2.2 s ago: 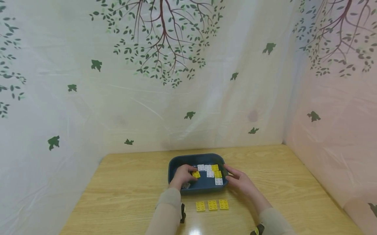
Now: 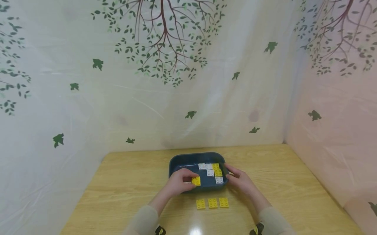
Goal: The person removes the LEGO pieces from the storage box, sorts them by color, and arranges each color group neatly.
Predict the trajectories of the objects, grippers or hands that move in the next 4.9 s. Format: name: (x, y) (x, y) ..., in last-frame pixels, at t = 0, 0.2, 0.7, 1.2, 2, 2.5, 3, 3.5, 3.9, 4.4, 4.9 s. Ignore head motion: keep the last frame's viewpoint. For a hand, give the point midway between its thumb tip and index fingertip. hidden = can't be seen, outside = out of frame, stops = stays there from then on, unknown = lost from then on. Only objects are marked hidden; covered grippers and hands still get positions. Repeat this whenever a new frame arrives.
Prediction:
yellow square LEGO piece: (196, 181) (194, 186) (191, 197) (190, 204) (189, 205) (190, 205) (190, 206) (190, 206) (190, 206) hidden hidden
left hand: (198, 181) (195, 186) (193, 197) (192, 205) (190, 206) (190, 206) (191, 199) (207, 186) (218, 173) (221, 166) (221, 167)

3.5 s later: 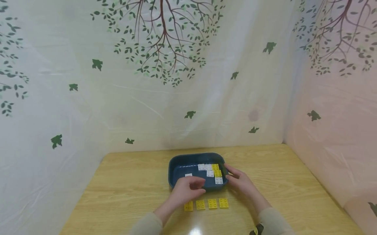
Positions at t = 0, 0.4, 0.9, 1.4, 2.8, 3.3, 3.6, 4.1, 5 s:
left hand: (206, 186) (217, 173) (220, 167) (221, 167) (217, 175) (215, 175) (216, 175) (217, 175) (216, 171)

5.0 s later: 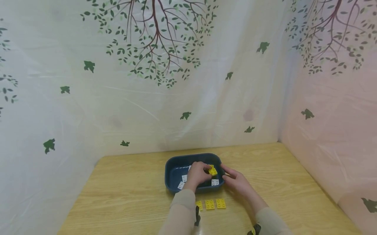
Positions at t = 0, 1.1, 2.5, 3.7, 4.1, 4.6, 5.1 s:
yellow square LEGO piece: (213, 172) (210, 177) (172, 207) (173, 209) stops
left hand: (213, 172) (210, 177) (171, 206) (173, 209) (174, 202) (194, 183) (209, 165)

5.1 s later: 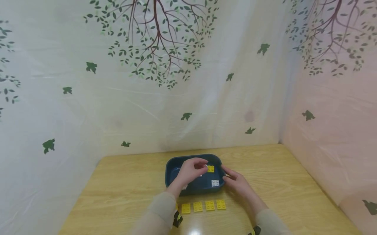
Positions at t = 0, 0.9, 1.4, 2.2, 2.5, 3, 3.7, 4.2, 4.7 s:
yellow square LEGO piece: (211, 169) (211, 169) (211, 169) (214, 175) (214, 175) (214, 177) (214, 176) stops
left hand: (209, 166) (215, 165) (215, 169) (215, 174) (215, 174) (215, 176) (215, 176) stops

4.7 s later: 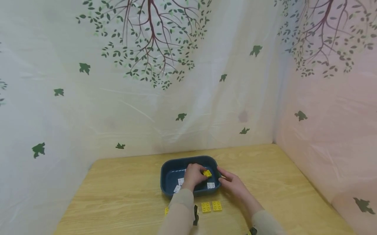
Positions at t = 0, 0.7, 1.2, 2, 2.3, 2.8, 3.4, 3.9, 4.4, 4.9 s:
yellow square LEGO piece: (207, 174) (200, 172) (181, 190) (153, 204) (157, 210) stops
left hand: (208, 173) (200, 172) (181, 190) (155, 205) (158, 210) (158, 213) (158, 200) (174, 182) (179, 184) (181, 187)

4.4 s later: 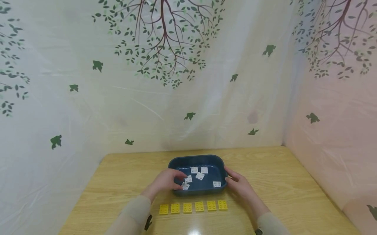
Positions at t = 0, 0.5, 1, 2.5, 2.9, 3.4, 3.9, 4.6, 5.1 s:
white square LEGO piece: (185, 186) (185, 188) (190, 186) (197, 186) (197, 186) (198, 184) (197, 176) (216, 197) (226, 219)
left hand: (186, 183) (187, 186) (191, 187) (198, 186) (198, 185) (198, 184) (198, 177) (217, 199) (226, 220)

